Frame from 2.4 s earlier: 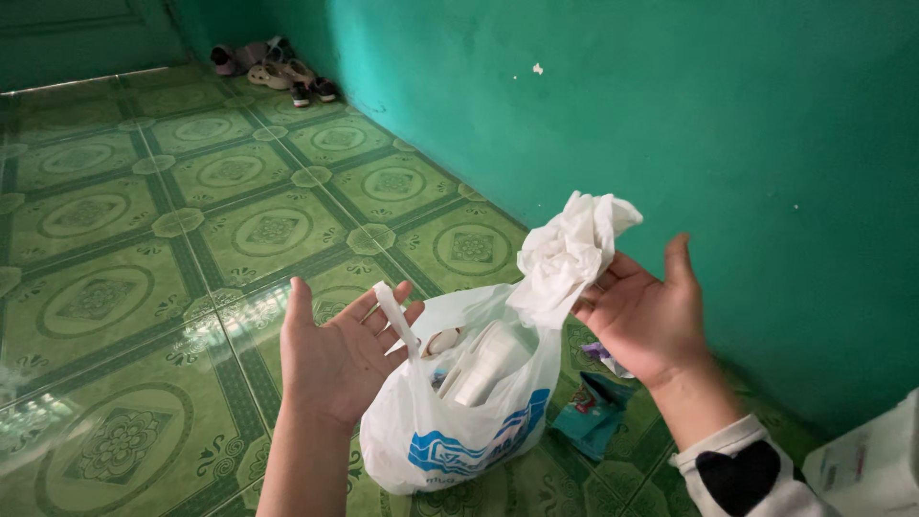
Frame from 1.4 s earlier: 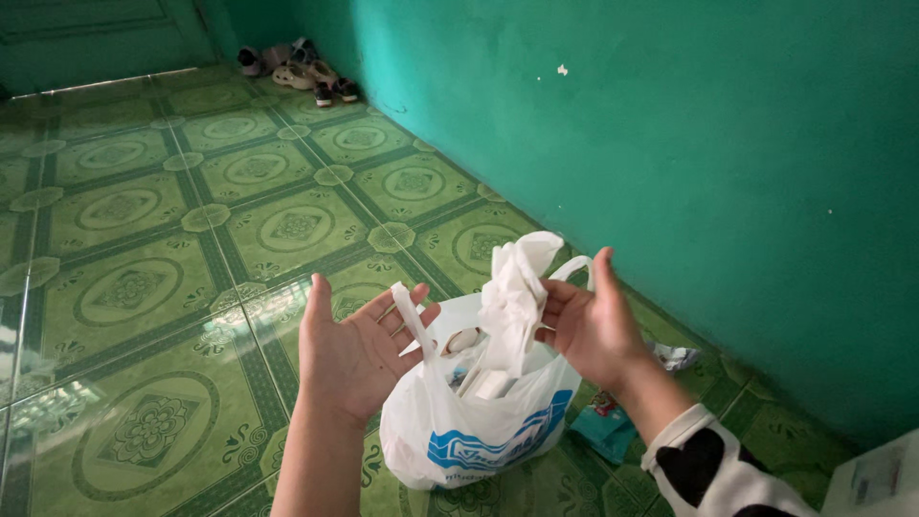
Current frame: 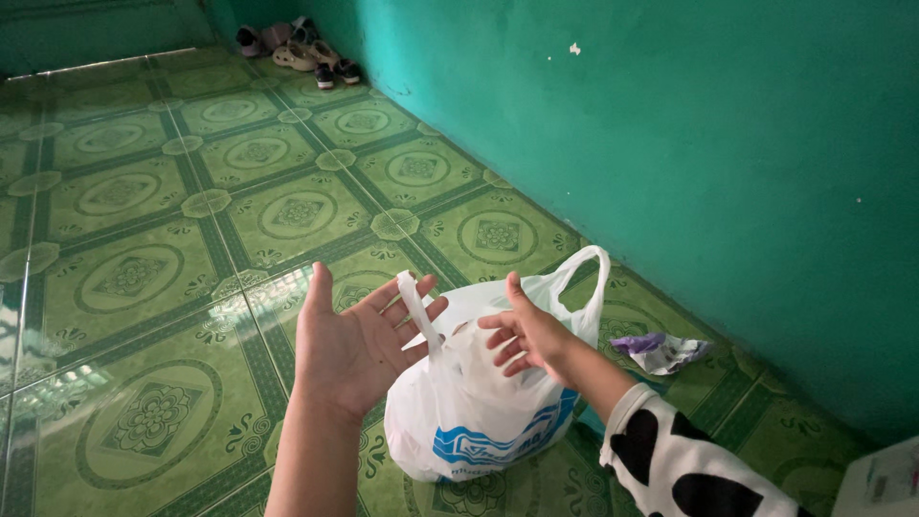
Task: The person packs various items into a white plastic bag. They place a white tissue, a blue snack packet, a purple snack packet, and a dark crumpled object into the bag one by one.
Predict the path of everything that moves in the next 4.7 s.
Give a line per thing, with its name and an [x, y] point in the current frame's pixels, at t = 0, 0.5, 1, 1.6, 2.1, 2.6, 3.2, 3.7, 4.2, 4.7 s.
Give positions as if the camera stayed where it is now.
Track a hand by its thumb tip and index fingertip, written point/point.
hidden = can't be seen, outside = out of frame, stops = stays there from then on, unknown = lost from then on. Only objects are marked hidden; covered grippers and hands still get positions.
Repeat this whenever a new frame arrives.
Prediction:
blue snack packet: [592, 416] [592, 416] [592, 416] [592, 416] [592, 416] [592, 416] [592, 416] [592, 416] [686, 450] [675, 445]
right hand: [517, 275]/[479, 326] [528, 272]/[473, 319] [572, 255]/[497, 298] [667, 241]/[567, 269] [757, 240]/[652, 255] [766, 282]/[687, 289] [711, 320]/[677, 336] [642, 366]/[660, 364] [631, 402]/[654, 378] [652, 395]/[654, 394]

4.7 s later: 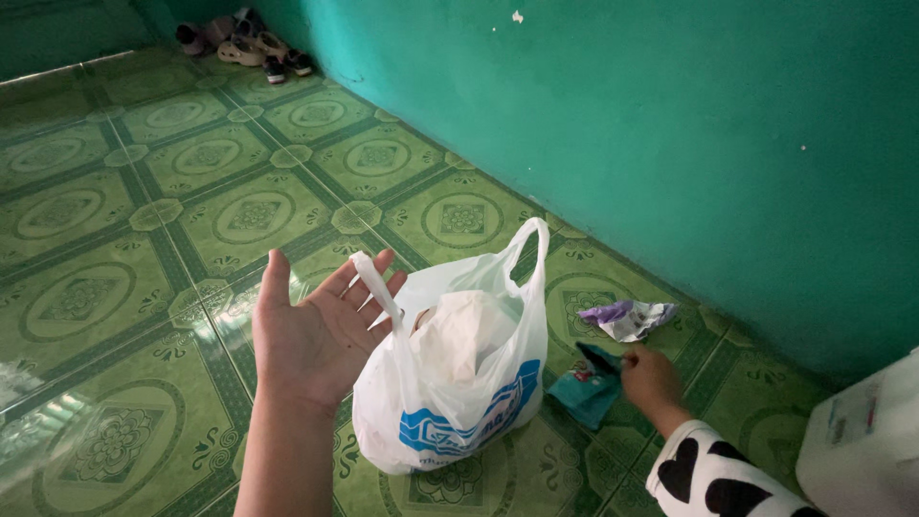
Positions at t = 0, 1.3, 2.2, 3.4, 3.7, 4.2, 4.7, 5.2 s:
blue snack packet: [590, 385] [615, 374] [624, 362] [639, 342] [640, 340] [647, 337] [668, 313] [680, 275]
right hand: [626, 360]/[627, 359] [650, 327]/[653, 329] [661, 315]/[664, 315] [664, 281]/[667, 282] [665, 269]/[668, 272] [678, 256]/[681, 257] [717, 229]/[720, 231] [744, 197]/[741, 200]

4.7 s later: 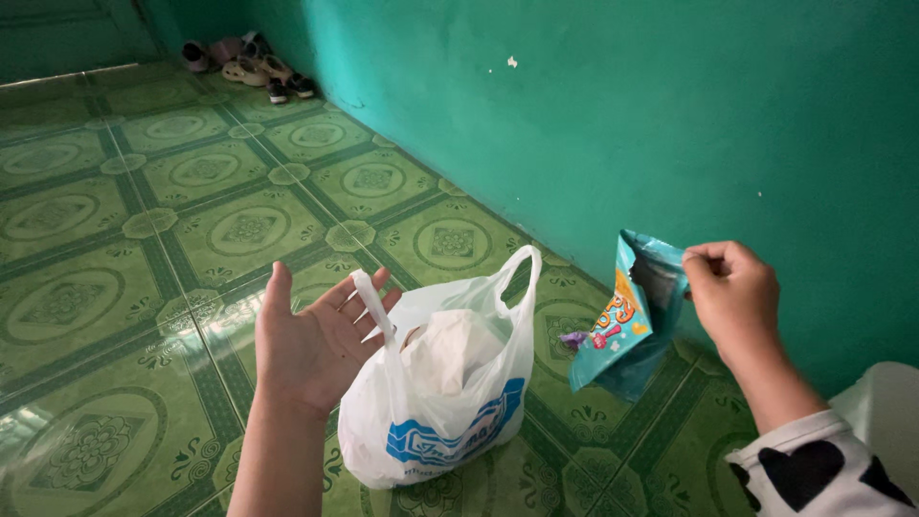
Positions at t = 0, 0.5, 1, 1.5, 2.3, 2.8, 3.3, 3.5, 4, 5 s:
blue snack packet: [630, 317] [638, 289] [631, 260] [631, 217] [587, 181] [526, 230] [504, 267] [490, 273] [461, 302] [455, 332]
right hand: [688, 255]/[691, 258] [711, 227]/[709, 230] [721, 199]/[721, 199] [744, 162]/[743, 164] [707, 122]/[704, 119] [620, 160]/[614, 161] [579, 194]/[574, 196] [563, 202]/[559, 204] [525, 232]/[520, 233] [498, 290]/[494, 290]

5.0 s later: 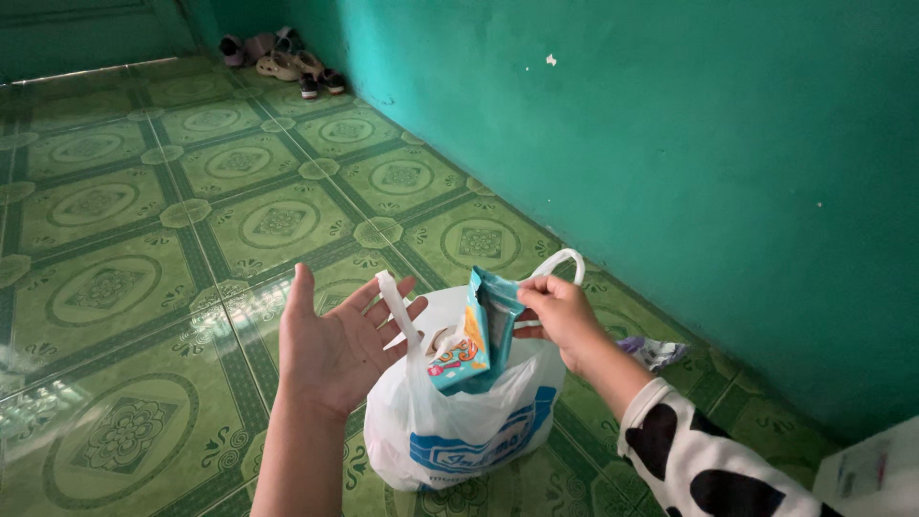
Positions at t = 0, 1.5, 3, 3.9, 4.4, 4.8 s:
left hand: [298, 268]/[392, 279] [299, 267]/[396, 278] [290, 270]/[383, 279] [317, 266]/[392, 274] [308, 266]/[393, 274] [294, 265]/[385, 277]
right hand: [521, 292]/[517, 292] [509, 323]/[504, 312] [584, 259]/[575, 251] [670, 260]/[661, 259] [674, 295]/[670, 296] [681, 305]/[670, 312]

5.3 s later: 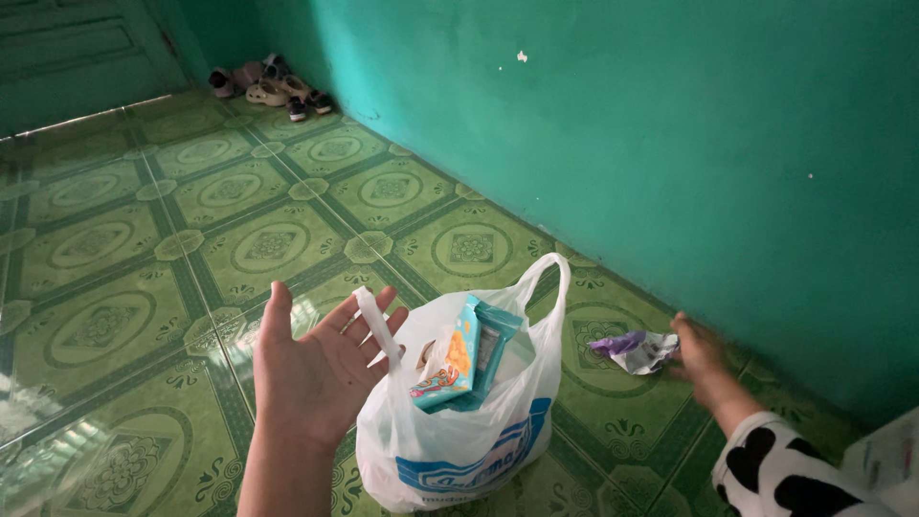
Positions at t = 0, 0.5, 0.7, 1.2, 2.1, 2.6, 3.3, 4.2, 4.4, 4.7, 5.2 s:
right hand: [678, 319]/[671, 322] [677, 332]/[663, 338] [686, 333]/[668, 338] [682, 336]/[660, 346] [675, 343]/[649, 356] [672, 344]/[648, 356] [666, 348]/[645, 359] [675, 346]/[660, 357] [667, 346]/[663, 360] [669, 342]/[664, 350] [679, 339]/[667, 342]

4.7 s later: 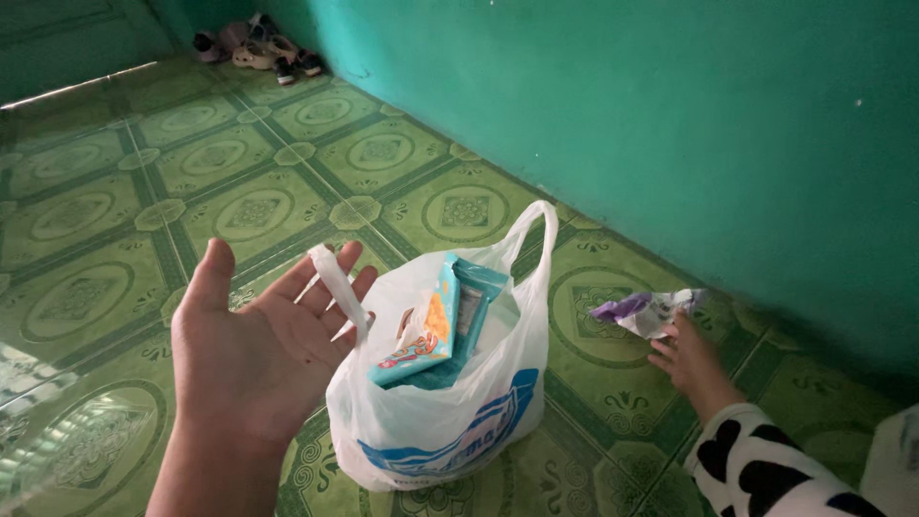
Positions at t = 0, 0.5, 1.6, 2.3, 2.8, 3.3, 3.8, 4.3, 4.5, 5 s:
crumpled purple and white wrapper: [646, 310] [655, 304] [668, 278] [655, 257] [648, 237] [664, 213] [666, 179] [649, 156] [641, 153] [581, 162]
white plastic bag with blue logo: [438, 383] [427, 388] [408, 403] [402, 402] [400, 405] [405, 406] [408, 408] stops
left hand: [219, 245]/[338, 250] [209, 238]/[331, 246] [193, 242]/[324, 247] [193, 243]/[323, 248] [192, 248]/[319, 252] [203, 248]/[328, 249] [200, 249]/[332, 253] [190, 250]/[325, 255] [179, 251]/[319, 255] [176, 260]/[317, 261]
right hand: [680, 312]/[674, 320] [691, 308]/[677, 311] [753, 287]/[703, 297] [765, 267]/[690, 284] [792, 239]/[680, 265] [833, 215]/[703, 245] [860, 174]/[705, 214] [864, 143]/[691, 195] [864, 135]/[687, 190] [807, 130]/[636, 193]

